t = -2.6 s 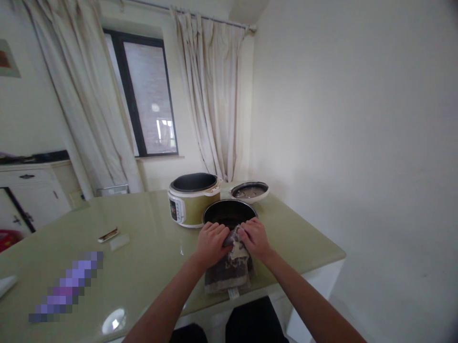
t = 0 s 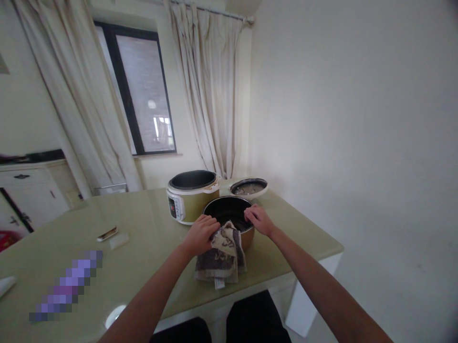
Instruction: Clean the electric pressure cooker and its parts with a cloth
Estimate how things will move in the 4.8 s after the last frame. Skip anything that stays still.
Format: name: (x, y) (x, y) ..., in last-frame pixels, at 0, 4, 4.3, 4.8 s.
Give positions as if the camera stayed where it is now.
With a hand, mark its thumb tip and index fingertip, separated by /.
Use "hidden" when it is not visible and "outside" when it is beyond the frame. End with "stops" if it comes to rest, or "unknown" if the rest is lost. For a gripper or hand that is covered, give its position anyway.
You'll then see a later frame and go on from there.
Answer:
gray-brown patterned cloth: (220, 253) (211, 251) (218, 257) (232, 257)
left hand: (218, 236)/(216, 235) (196, 237)/(198, 233) (220, 230)/(222, 239) (248, 230)/(242, 235)
right hand: (244, 211)/(248, 223) (245, 209)/(242, 207) stops

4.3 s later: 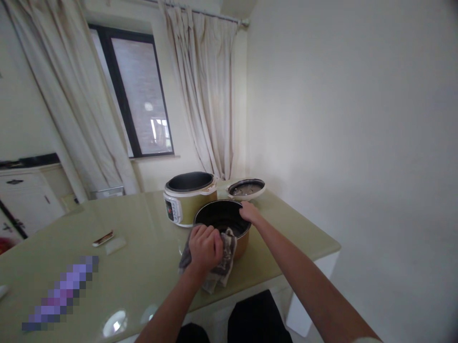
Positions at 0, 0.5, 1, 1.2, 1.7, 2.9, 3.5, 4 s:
gray-brown patterned cloth: (217, 259) (230, 259) (216, 255) (223, 254) (231, 257) (204, 245) (211, 226) (211, 228)
copper-colored inner pot with black lining: (225, 228) (223, 224) (227, 226) (227, 223) (226, 222) (230, 234) (227, 239) (227, 244)
left hand: (218, 232)/(220, 240) (246, 231)/(240, 236) (214, 225)/(214, 235) (228, 225)/(224, 237) (243, 237)/(238, 237) (199, 235)/(198, 225) (198, 212)/(209, 216) (199, 218)/(206, 219)
right hand: (242, 210)/(240, 208) (244, 210)/(241, 206) (243, 209)/(242, 206) (243, 209)/(241, 206) (245, 210)/(243, 207) (242, 213)/(237, 207) (239, 217)/(233, 210) (236, 217)/(232, 213)

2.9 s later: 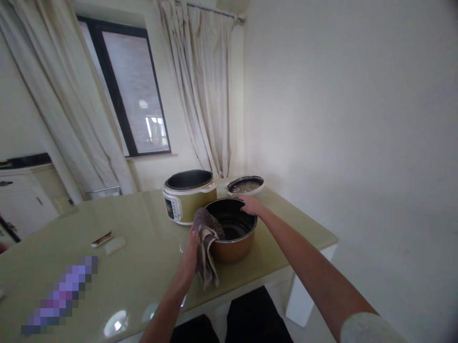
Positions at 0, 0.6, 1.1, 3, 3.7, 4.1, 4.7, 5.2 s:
gray-brown patterned cloth: (205, 241) (212, 222) (211, 224) (209, 240) (252, 250) (223, 256) (215, 255) (215, 256)
copper-colored inner pot with black lining: (230, 230) (227, 235) (227, 240) (229, 229) (229, 221) (251, 215) (281, 206) (281, 202)
left hand: (201, 231)/(198, 222) (198, 209)/(209, 213) (200, 215)/(206, 215) (203, 257)/(207, 260) (253, 261)/(248, 262) (212, 250)/(208, 255) (205, 251)/(201, 256) (206, 252)/(201, 257)
right hand: (242, 209)/(237, 203) (239, 212)/(233, 206) (236, 213)/(231, 209) (241, 210)/(237, 204) (251, 206)/(250, 203) unknown

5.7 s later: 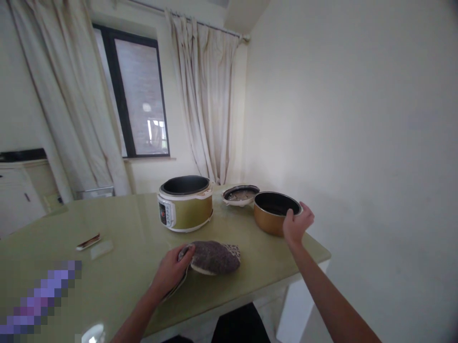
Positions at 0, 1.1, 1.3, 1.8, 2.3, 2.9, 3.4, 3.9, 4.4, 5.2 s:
gray-brown patterned cloth: (205, 259) (239, 232) (248, 215) (218, 197) (214, 230) (218, 229) (223, 228) (201, 235) (220, 225) (225, 221)
green and white pressure cooker body: (185, 203) (187, 203) (189, 204) (193, 220) (189, 233) (190, 235) stops
left hand: (195, 246)/(194, 257) (195, 191)/(189, 200) (190, 192)/(187, 203) (181, 207)/(179, 221) (175, 220)/(177, 232) (169, 220)/(183, 223) (164, 226)/(181, 211) (164, 226)/(179, 208) (168, 223)/(180, 228) (217, 227)/(208, 219)
right hand: (291, 209)/(297, 204) (239, 215)/(238, 202) (247, 199)/(245, 182) (219, 174)/(216, 166) (204, 231)/(204, 219) (203, 223)/(210, 220) (202, 224)/(210, 221) (171, 220)/(186, 220) (200, 211)/(209, 216) (208, 204)/(215, 209)

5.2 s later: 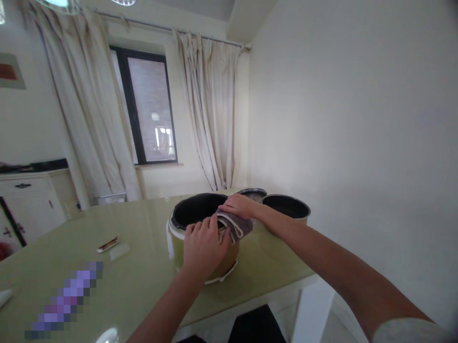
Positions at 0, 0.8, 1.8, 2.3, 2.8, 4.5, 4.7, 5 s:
gray-brown patterned cloth: (235, 223) hidden (178, 225) (180, 245) (182, 240) hidden (206, 203) (220, 208)
green and white pressure cooker body: (203, 238) (205, 239) (208, 239) (208, 239) (209, 239) (207, 238) (209, 236) (212, 232)
right hand: (217, 207)/(225, 212) (228, 193)/(226, 198) (212, 235)/(213, 228) (191, 259)/(202, 242) (191, 259)/(202, 242) (191, 257)/(203, 244) (192, 258)/(203, 245) (189, 263)/(204, 248)

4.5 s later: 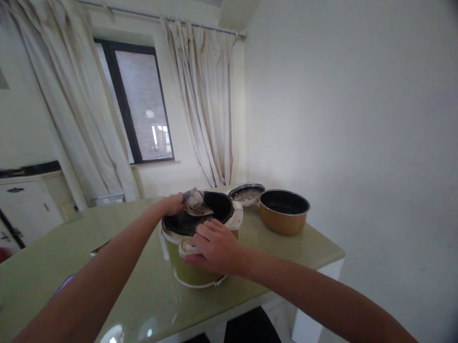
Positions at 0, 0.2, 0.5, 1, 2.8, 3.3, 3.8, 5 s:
gray-brown patterned cloth: hidden (202, 202) (217, 207) (241, 208) (216, 229) (216, 209) (199, 230) (185, 211)
green and white pressure cooker body: (200, 240) (201, 238) (205, 234) (204, 234) (199, 231) (200, 233) (198, 232) (194, 236)
right hand: (181, 263)/(195, 247) (182, 263)/(195, 248) (178, 269)/(196, 252) (181, 263)/(197, 253) (177, 266)/(199, 253) (189, 260)/(199, 253) (188, 259)/(198, 250) (190, 252)/(198, 245)

